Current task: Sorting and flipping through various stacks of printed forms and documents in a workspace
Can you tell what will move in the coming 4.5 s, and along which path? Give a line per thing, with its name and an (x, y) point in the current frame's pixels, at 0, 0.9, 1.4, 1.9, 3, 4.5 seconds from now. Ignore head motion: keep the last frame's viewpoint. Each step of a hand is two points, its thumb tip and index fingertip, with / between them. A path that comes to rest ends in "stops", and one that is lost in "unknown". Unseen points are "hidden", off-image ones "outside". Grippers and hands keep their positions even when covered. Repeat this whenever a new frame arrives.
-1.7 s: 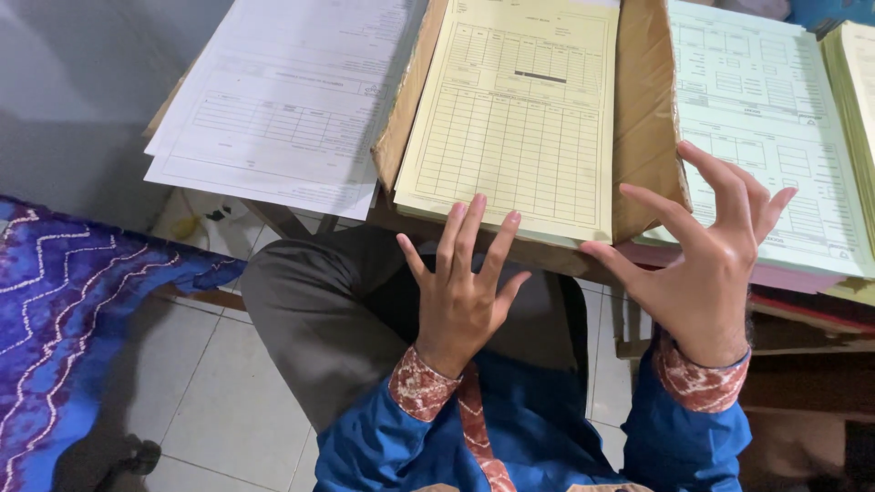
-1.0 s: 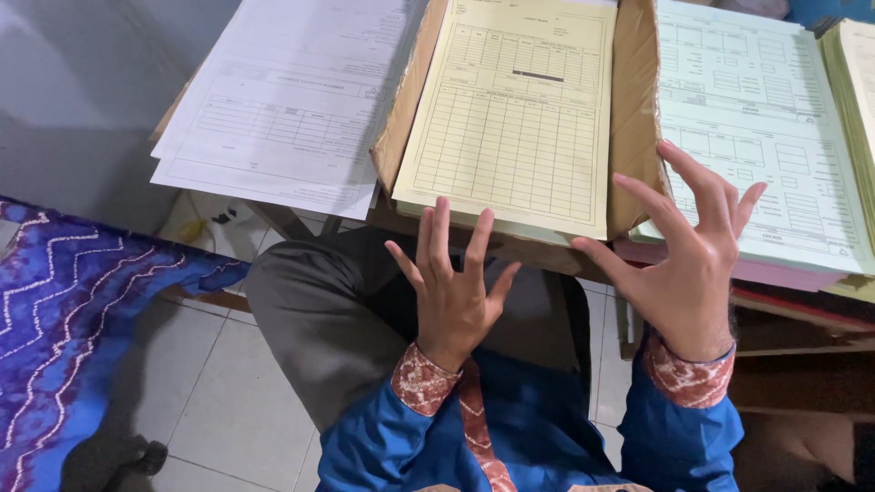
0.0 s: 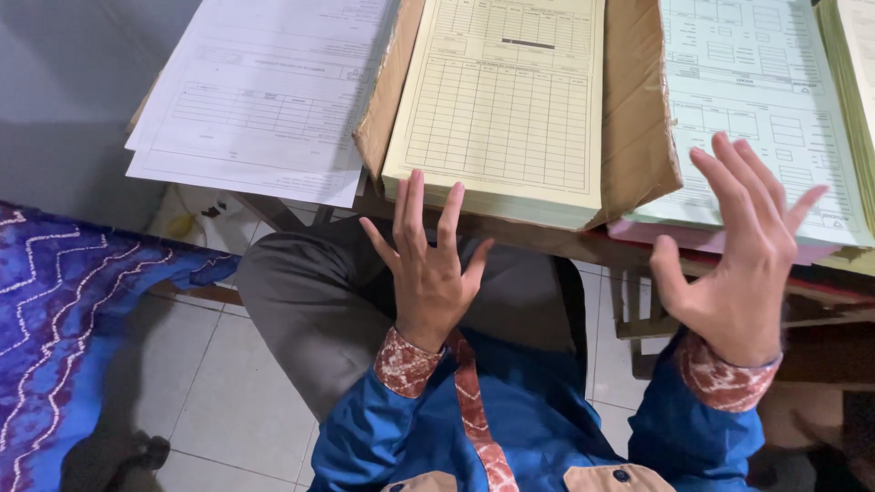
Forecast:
green form with two sections: (752, 98) (769, 116) (669, 225) (558, 210) (496, 107) (495, 39)
white form with text fields: (267, 82) (267, 82) (267, 82) (267, 82) (267, 82) (274, 132)
left hand: (493, 238)/(459, 188) (491, 234)/(456, 188) (476, 217)/(470, 203) (428, 264)/(426, 270) (481, 232)/(471, 201) (298, 238)/(292, 248)
right hand: (656, 238)/(687, 158) outside/(867, 207) (818, 163)/outside (803, 172)/(805, 127) (570, 221)/(629, 170) (578, 183)/(620, 129)

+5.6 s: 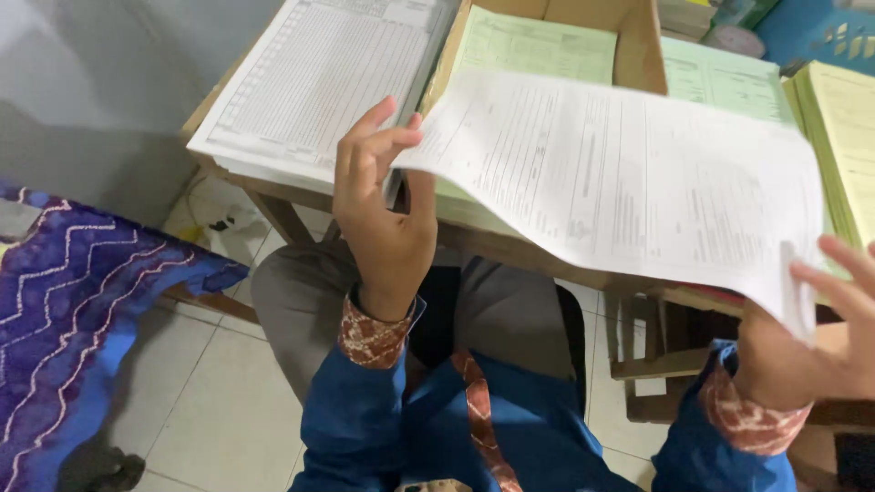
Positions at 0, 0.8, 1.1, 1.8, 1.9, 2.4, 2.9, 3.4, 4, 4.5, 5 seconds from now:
white form with text fields: (622, 184) (593, 245) (582, 239) (532, 129) (529, 117) (526, 118) (532, 143) (532, 137) (522, 157) (524, 140) (522, 124)
left hand: (422, 150)/(419, 133) (498, 276)/(465, 250) (480, 273)/(490, 250) (466, 257)/(468, 229) (465, 249)/(476, 220) (480, 243)/(481, 217) (477, 231)/(489, 228) (474, 243)/(497, 253) (494, 248)/(471, 282) (504, 237)/(538, 235) (478, 263)/(474, 181)
right hand: (771, 306)/(796, 266) (548, 351)/(554, 340) (583, 341)/(553, 333) (541, 252)/(560, 224) (548, 260)/(590, 216) (585, 233)/(653, 173) (639, 231)/(652, 179) (650, 243)/(650, 186) (670, 253)/(651, 188) (589, 270)/(641, 196) (581, 259)/(643, 194)

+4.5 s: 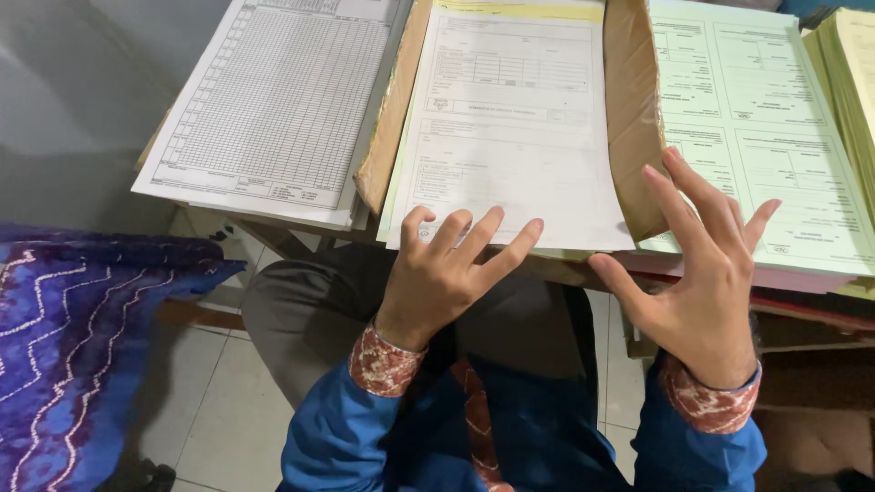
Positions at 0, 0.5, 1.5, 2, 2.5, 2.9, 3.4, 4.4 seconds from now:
white form with text fields: (509, 126) (504, 108) (504, 108) (504, 108) (504, 108) (504, 108) hidden hidden
yellow form with lined sections: (861, 68) (861, 68) (861, 68) (818, 83) (777, 96) (605, 115) (511, 140) (487, 116)
left hand: (499, 228)/(534, 224) (477, 255)/(461, 173) (443, 236)/(415, 188) (465, 259)/(458, 226) (475, 264)/(469, 226) (466, 252)/(458, 228) (386, 239)/(426, 222) (406, 207)/(381, 188)

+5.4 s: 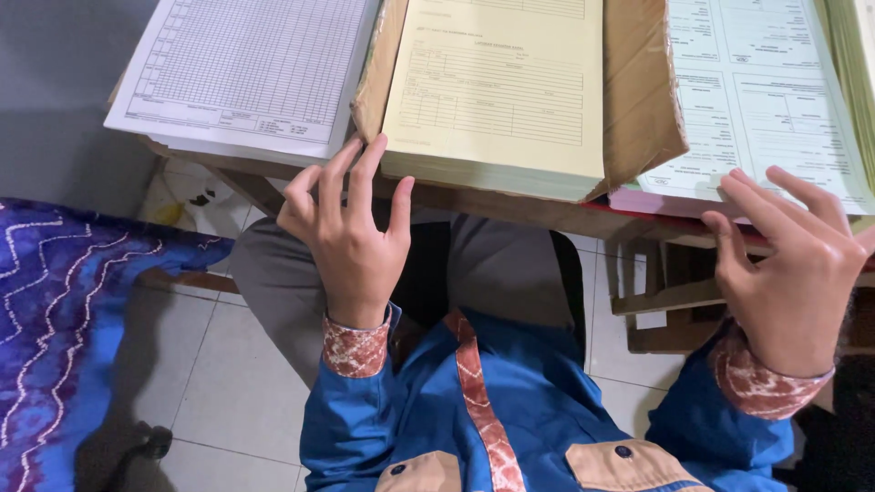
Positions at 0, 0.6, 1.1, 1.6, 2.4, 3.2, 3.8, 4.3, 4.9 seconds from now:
green form with four panels: (745, 75) (753, 81) (696, 120) (630, 165) (508, 84) (511, 26) (512, 19) (500, 58) (496, 52)
left hand: (406, 173)/(383, 142) (404, 177)/(385, 147) (423, 163)/(409, 132) (446, 198)/(433, 183) (534, 197)/(557, 183) (501, 167)/(494, 128) (427, 144)/(401, 94) (472, 188)/(480, 185) (460, 179)/(467, 182)
right hand: (718, 205)/(720, 189) (765, 139)/(781, 139) unknown

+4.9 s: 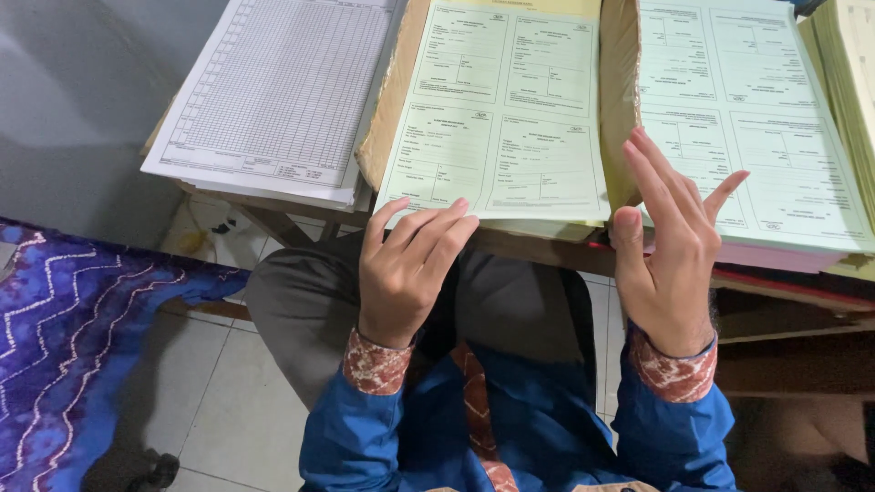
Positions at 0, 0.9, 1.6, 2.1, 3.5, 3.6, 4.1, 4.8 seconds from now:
green form with four panels: (499, 109) (494, 92) (494, 92) (494, 92) (494, 92) (494, 92) (494, 92) hidden
white form with dense grid: (278, 85) (278, 85) (278, 85) (267, 110) (523, 86) (530, 93) (532, 100) (504, 87)
left hand: (467, 220)/(473, 223) (437, 210)/(378, 110) (368, 209)/(297, 126) (311, 215)/(293, 165) (555, 218)/(568, 208) (560, 222)/(574, 209) (552, 230)/(549, 192) (428, 195)/(400, 147)
right hand: (627, 203)/(623, 147) (560, 216)/(618, 150) (564, 210)/(614, 135) (576, 194)/(618, 127) (663, 209)/(657, 121) (665, 208)/(664, 123) (578, 228)/(649, 132) (557, 213)/(646, 100)

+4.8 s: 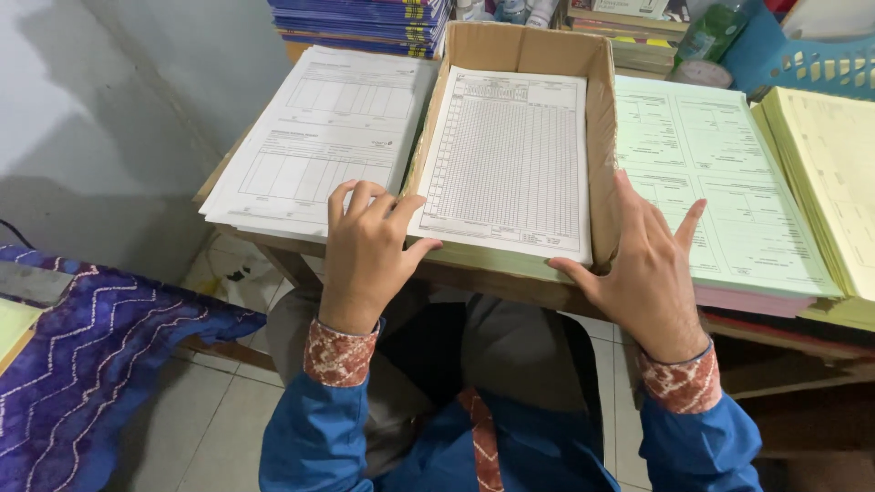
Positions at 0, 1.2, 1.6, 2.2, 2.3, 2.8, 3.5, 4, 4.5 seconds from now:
yellow form with emblem: (834, 178) (834, 178) (790, 164) (727, 146) (717, 143) (668, 128) (504, 161) (506, 162) (508, 145)
left hand: (440, 243)/(418, 202) (445, 252)/(423, 195) (437, 250)/(419, 198) (433, 249)/(415, 203) (432, 247)/(416, 202) (434, 250)/(414, 207) (418, 225)/(436, 230) (466, 251)/(428, 191) (440, 228)/(425, 192)

